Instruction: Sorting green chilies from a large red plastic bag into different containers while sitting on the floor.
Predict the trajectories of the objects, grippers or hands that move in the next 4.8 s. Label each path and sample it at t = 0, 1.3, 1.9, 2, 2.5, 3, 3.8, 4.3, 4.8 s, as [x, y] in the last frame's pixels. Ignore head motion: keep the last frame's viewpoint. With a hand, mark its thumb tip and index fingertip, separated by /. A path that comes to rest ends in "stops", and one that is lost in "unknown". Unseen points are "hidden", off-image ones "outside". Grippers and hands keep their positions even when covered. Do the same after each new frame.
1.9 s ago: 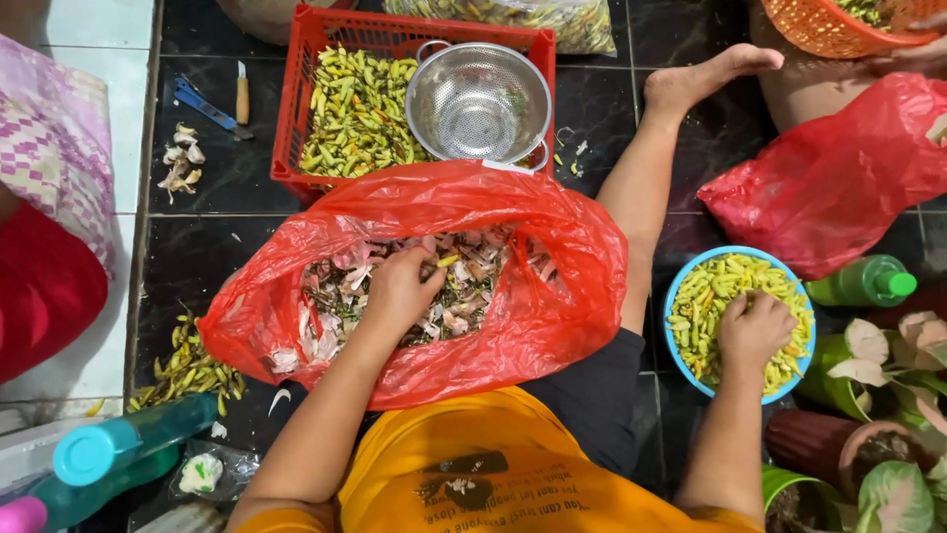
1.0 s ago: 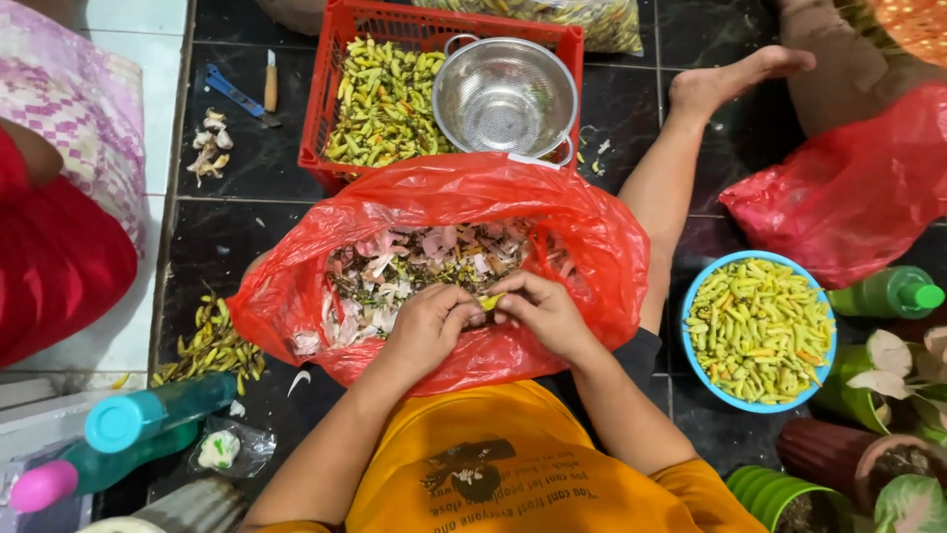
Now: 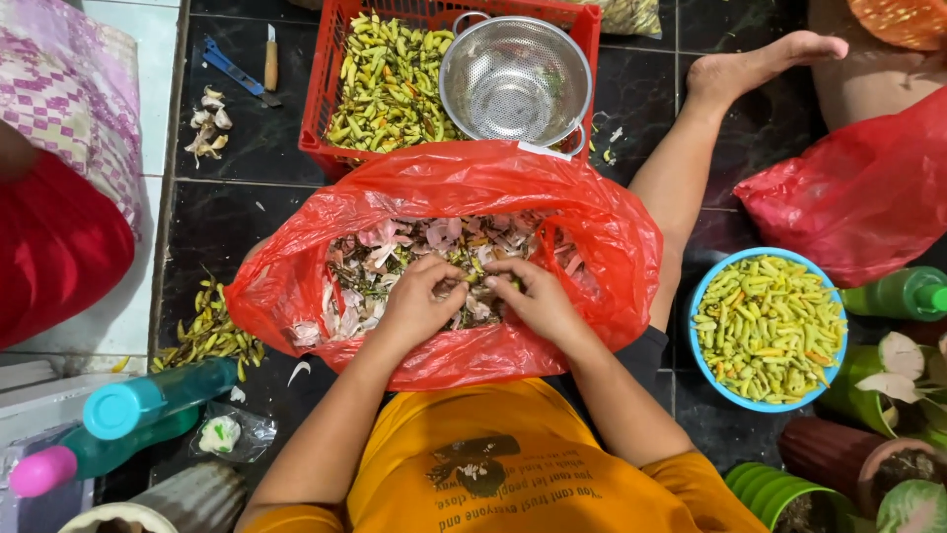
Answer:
handful of green chilies: hidden hidden hidden hidden [506, 302] [528, 291] [524, 268] hidden hidden
left hand: [463, 291]/[460, 282] [155, 320]/[130, 318] [470, 312]/[463, 306] [468, 316]/[464, 308] [455, 288]/[458, 293] [480, 253]/[470, 245] [471, 272]/[478, 272] [470, 334]/[471, 330] [469, 346]/[455, 349]
right hand: [491, 289]/[486, 272] [477, 265]/[493, 256] [479, 314]/[478, 296] [479, 318]/[479, 303] [500, 316]/[503, 302] [505, 302]/[509, 281] [529, 261]/[526, 253] [480, 304]/[479, 302] [488, 296]/[494, 290]

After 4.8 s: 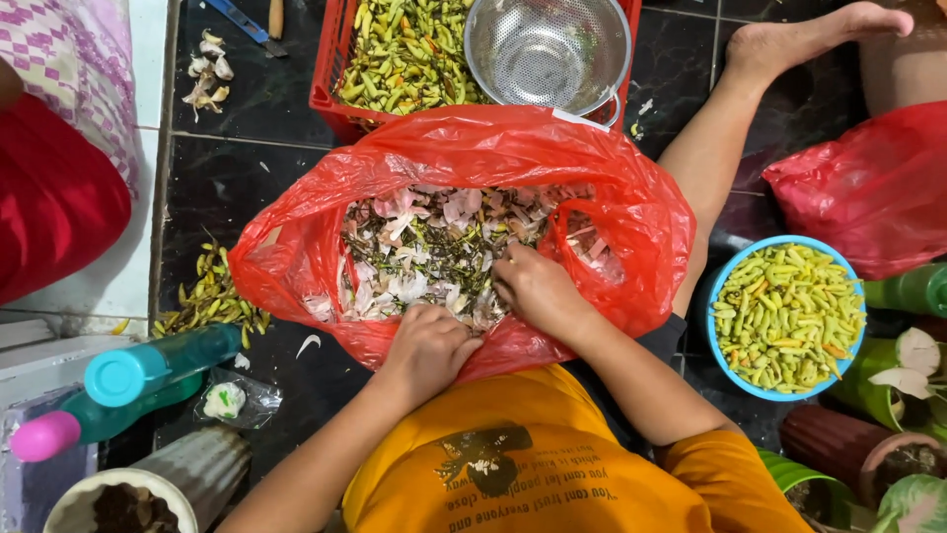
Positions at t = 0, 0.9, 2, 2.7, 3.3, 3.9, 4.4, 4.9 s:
handful of green chilies: hidden [547, 279] hidden hidden [499, 286] [520, 284] [515, 296] [556, 287]
left hand: [481, 339]/[465, 340] [509, 246]/[504, 244] [266, 286]/[249, 279] [484, 289]/[479, 258] [476, 287]/[484, 277] [469, 284]/[468, 293] [457, 283]/[459, 286] [481, 283]/[468, 276]
right hand: [499, 284]/[505, 278] [531, 294]/[529, 279] [500, 231]/[511, 223] [499, 289]/[506, 266] [500, 302]/[497, 293] [510, 295]/[502, 289] [495, 307]/[491, 301] [545, 258]/[544, 257]

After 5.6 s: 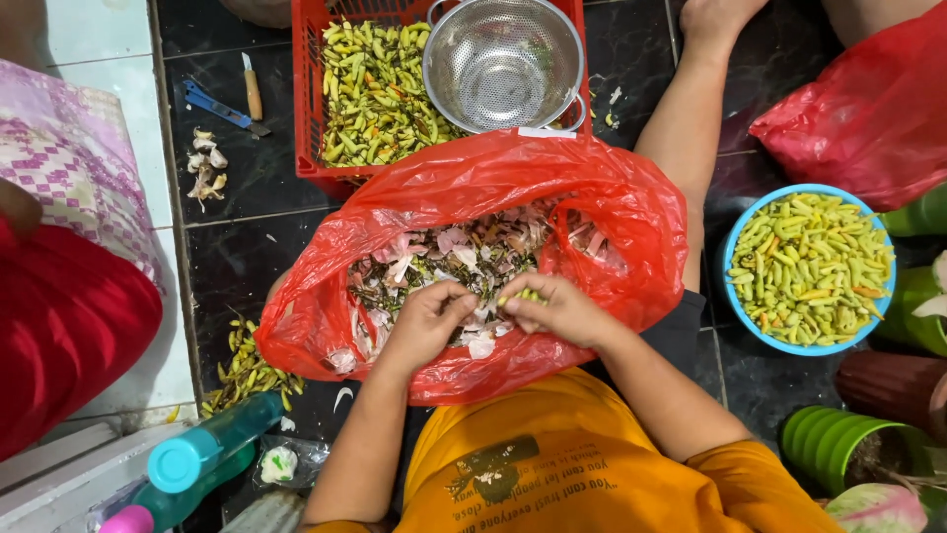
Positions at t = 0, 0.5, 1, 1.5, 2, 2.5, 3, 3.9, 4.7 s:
handful of green chilies: [522, 298] [542, 292] [519, 282] [541, 272] [554, 287] [533, 283] [517, 298] [544, 268] [533, 276]
left hand: [474, 300]/[475, 307] [468, 242]/[467, 234] [485, 295]/[480, 281] [471, 284]/[474, 283] [499, 232]/[486, 223] [489, 268]/[490, 269] [474, 309]/[472, 304] [467, 259]/[461, 248] [473, 311]/[456, 319]
right hand: [510, 304]/[497, 297] [529, 271]/[525, 270] [501, 287]/[499, 277] [527, 272]/[527, 261] [544, 269]/[540, 258] [507, 294]/[511, 264] [509, 306]/[500, 286] [524, 278]/[524, 266] [523, 253]/[519, 248]

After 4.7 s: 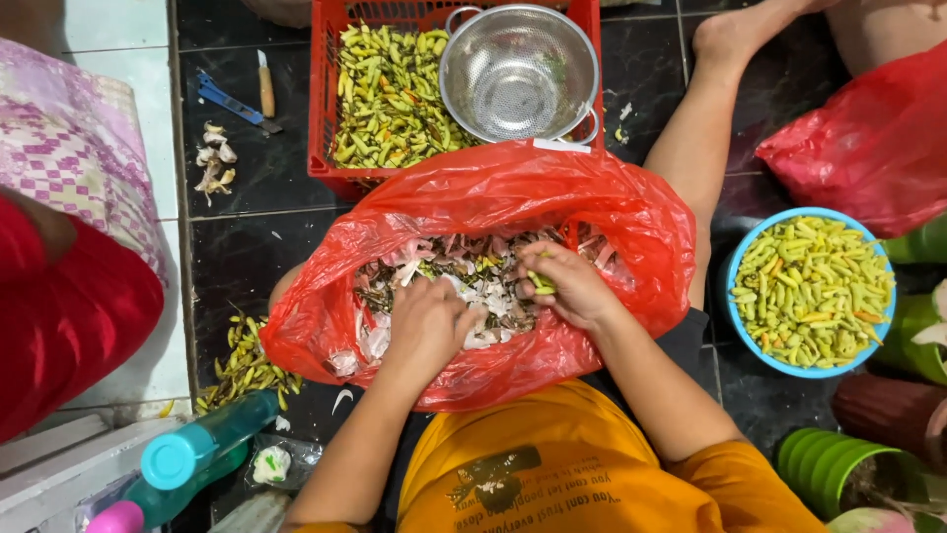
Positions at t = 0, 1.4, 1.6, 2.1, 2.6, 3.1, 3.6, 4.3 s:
handful of green chilies: [540, 281] [505, 295] [505, 303] [555, 287] [544, 283] [546, 284] [550, 265] [529, 287]
left hand: [480, 314]/[462, 321] [481, 296]/[482, 289] [482, 301]/[483, 304] [467, 249]/[470, 241] [480, 295]/[475, 294] [465, 294]/[479, 264] [483, 277]/[481, 270] [483, 303]/[479, 303]
right hand: [531, 258]/[527, 253] [499, 300]/[498, 287] [501, 307]/[501, 297] [540, 275]/[527, 261] [519, 300]/[520, 280] [538, 258]/[538, 261] [529, 266]/[524, 260] [502, 294]/[494, 285]

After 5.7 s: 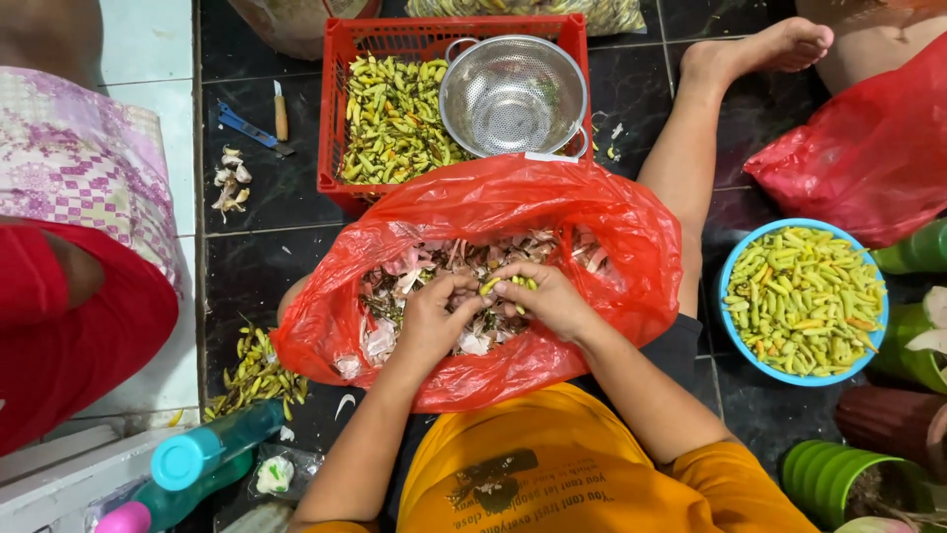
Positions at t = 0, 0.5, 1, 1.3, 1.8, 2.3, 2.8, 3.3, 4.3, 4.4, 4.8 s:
handful of green chilies: [516, 284] [537, 291] [519, 260] [511, 264] [498, 271] [486, 277] [502, 331] [527, 323] [519, 316] [519, 319] [533, 312]
left hand: [486, 304]/[477, 291] [484, 319]/[486, 304] [516, 355]/[508, 326] [436, 312]/[443, 292] [430, 298]/[431, 280] [451, 305]/[443, 289] [475, 345]/[473, 332] [484, 340]/[484, 335] [474, 303]/[473, 319] [468, 303]/[470, 317] [444, 300]/[449, 302]
right hand: [494, 286]/[491, 276] [529, 267]/[520, 268] [496, 257]/[488, 261] [462, 304]/[458, 297] [457, 294]/[457, 281] [488, 294]/[492, 274] [482, 354]/[475, 335] [521, 299]/[512, 303] [491, 327]/[492, 315] [492, 329]/[493, 317] [511, 319]/[507, 308]

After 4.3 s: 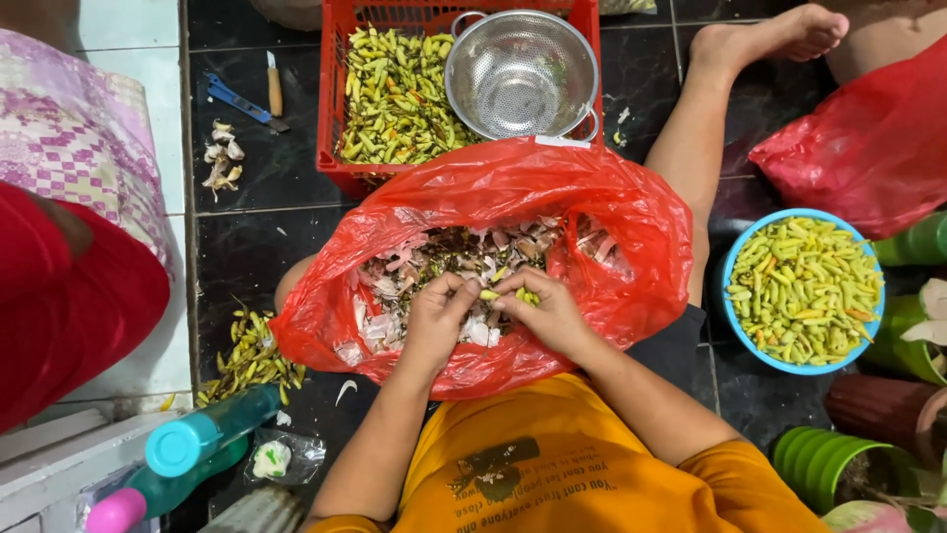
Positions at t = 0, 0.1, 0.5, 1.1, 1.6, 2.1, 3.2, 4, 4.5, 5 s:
handful of green chilies: [519, 298] [520, 300] [534, 294] [566, 280] [546, 287] [551, 282] hidden hidden hidden hidden
small pale green chili: hidden hidden hidden hidden hidden hidden [550, 293] [583, 313] hidden hidden
left hand: [475, 284]/[474, 300] [469, 283]/[471, 297] [445, 280]/[450, 282] [492, 287]/[485, 277] [493, 291]/[482, 283] [513, 302]/[505, 294] [546, 306]/[550, 281] [581, 323]/[584, 313] [465, 292]/[470, 286] [460, 316]/[448, 288]
right hand: [491, 309]/[493, 296] [492, 311]/[494, 298] [511, 300]/[508, 289] [546, 290]/[542, 277] [518, 291]/[513, 278] [529, 277]/[524, 269] [822, 254]/[831, 258] [595, 319]/[585, 310] [635, 285]/[628, 275] [550, 288]/[545, 274]

